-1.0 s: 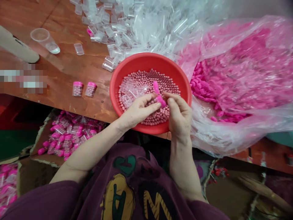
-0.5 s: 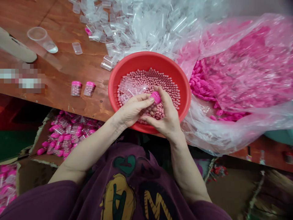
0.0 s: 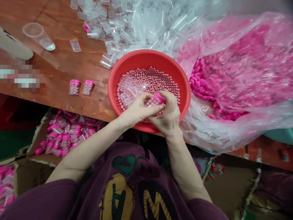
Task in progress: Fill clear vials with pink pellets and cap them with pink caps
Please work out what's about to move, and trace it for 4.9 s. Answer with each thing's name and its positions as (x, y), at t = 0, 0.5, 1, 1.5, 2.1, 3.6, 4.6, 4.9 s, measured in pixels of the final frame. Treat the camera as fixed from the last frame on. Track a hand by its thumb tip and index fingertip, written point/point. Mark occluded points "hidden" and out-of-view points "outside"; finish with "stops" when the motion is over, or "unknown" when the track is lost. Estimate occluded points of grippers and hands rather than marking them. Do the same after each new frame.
clear vial of pink pellets: (154, 103) (152, 103) (151, 106) (82, 86) stops
pink flip cap: (159, 98) (154, 95) (152, 99) (85, 83) stops
pink-capped vial of pellets: (88, 87) (88, 87) (88, 87) (98, 86) (99, 89) stops
clear vial of pink pellets: hidden hidden hidden (145, 86) (150, 84) (164, 103) (152, 100) (150, 100)
pink flip cap: hidden hidden hidden hidden hidden (212, 90) (169, 96) (167, 97)
left hand: (166, 105)/(156, 100) (160, 95)/(159, 99) (156, 99)/(159, 100) (94, 78)/(93, 72) (154, 90)/(155, 85) (169, 104)/(168, 99) (160, 104)/(153, 96) (163, 105)/(152, 96)
right hand: (147, 108)/(158, 91) (144, 108)/(152, 87) (142, 108)/(149, 91) (149, 88)/(142, 85) (153, 99)/(151, 87) (207, 93)/(205, 88) (170, 96)/(169, 81) (165, 98)/(167, 89)

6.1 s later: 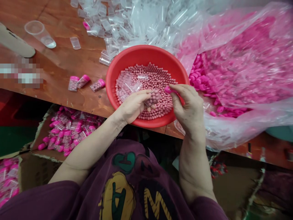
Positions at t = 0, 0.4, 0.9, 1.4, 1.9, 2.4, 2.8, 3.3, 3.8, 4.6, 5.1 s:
clear vial of pink pellets: (152, 98) (152, 99) (152, 96) (150, 96) (151, 96) (151, 99) (149, 100) (98, 87) (98, 97) stops
pink flip cap: (168, 90) (168, 87) (156, 89) (154, 89) (155, 91) (154, 92) (153, 93) (99, 78) (99, 91) stops
clear vial of pink pellets: hidden hidden hidden hidden hidden hidden hidden hidden (146, 76) (153, 101) (167, 100)
left hand: (153, 94)/(160, 94) (153, 95)/(158, 95) (159, 93)/(159, 93) (157, 93)/(158, 93) (157, 91)/(156, 92) (163, 93)/(155, 95) (159, 96)/(154, 94) (103, 83)/(95, 72) (126, 80)/(129, 71) (149, 103)/(152, 106) (167, 108)/(167, 103)
right hand: (171, 93)/(166, 87) (169, 91)/(166, 85) (161, 91)/(156, 87) (158, 92)/(153, 88) (161, 94)/(161, 80) (144, 106)/(153, 83) (147, 99)/(151, 86) (146, 78)/(143, 70) (146, 84)/(145, 73) (187, 98)/(188, 84) (220, 114)/(215, 111)

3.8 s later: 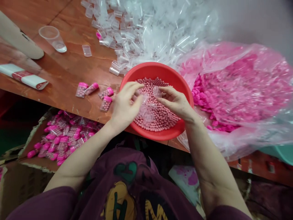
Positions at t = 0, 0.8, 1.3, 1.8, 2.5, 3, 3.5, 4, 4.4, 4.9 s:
clear vial of pink pellets: (157, 92) (159, 114) (172, 114) (172, 115) (157, 108) (161, 112) (159, 112) (157, 108) (161, 110) (164, 110)
pink flip cap: hidden hidden (208, 128) (190, 124) (160, 116) (162, 119) (162, 119) (173, 101) (172, 104) (176, 106)
left hand: (140, 96)/(144, 88) (155, 116)/(157, 118) (172, 122)/(172, 117) (176, 120)/(175, 112) (159, 109)/(161, 101) (162, 119)/(169, 109) (161, 102)/(164, 105) (162, 111)/(160, 106) (168, 114)/(166, 107) (167, 115)/(170, 108)
right hand: (156, 99)/(155, 88) (193, 116)/(194, 103) (214, 128)/(210, 125) unknown

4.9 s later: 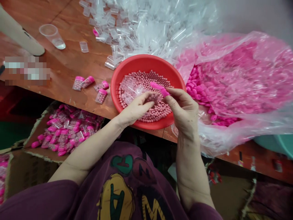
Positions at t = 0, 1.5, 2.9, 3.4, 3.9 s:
clear vial of pink pellets: (153, 98) (148, 101) (153, 99) (144, 86) (88, 91)
pink flip cap: (161, 90) (150, 94) (157, 94) (148, 81) (88, 86)
left hand: (156, 103)/(159, 96) (157, 98)/(155, 99) (157, 99)/(159, 93) (147, 82)/(150, 78) (89, 88)/(84, 80)
right hand: (165, 95)/(165, 88) (158, 102)/(151, 95) (149, 105)/(158, 85) (143, 100)/(155, 75) (146, 108)/(145, 107)

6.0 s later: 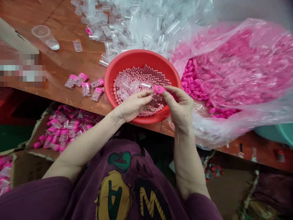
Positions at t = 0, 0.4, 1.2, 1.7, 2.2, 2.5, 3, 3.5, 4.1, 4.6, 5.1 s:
clear vial of pink pellets: (155, 100) (152, 97) (149, 97) (149, 99) (148, 98) (150, 98) (148, 99) (146, 97) (85, 75) (84, 92) (84, 92)
pink flip cap: (159, 90) (156, 89) (155, 93) (154, 97) (154, 94) (155, 94) (154, 95) (152, 94) (87, 69) (92, 92) (92, 92)
left hand: (157, 95)/(159, 93) (154, 92)/(156, 91) (156, 95)/(155, 95) (156, 97)/(156, 99) (156, 93)/(155, 95) (155, 96)/(155, 96) (153, 99)/(155, 96) (152, 98)/(148, 88) (96, 73)/(87, 63) (145, 93)/(146, 88) (147, 91)/(148, 92)
right hand: (164, 92)/(164, 86) (158, 93)/(158, 84) (157, 95)/(153, 93) (156, 99)/(150, 92) (160, 94)/(163, 81) (147, 104)/(152, 86) (148, 105)/(153, 86) (147, 102)/(150, 86) (149, 92)/(147, 89) (143, 95)/(147, 84) unknown

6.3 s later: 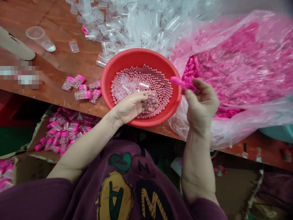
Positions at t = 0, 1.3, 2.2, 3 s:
pink flip cap: (184, 84) (152, 94) (153, 93) (149, 93)
left hand: (150, 99)/(155, 95) (151, 101)/(153, 101) stops
right hand: (185, 88)/(192, 80) (160, 100)/(155, 97) (162, 100)/(156, 97) (154, 98)/(150, 96)

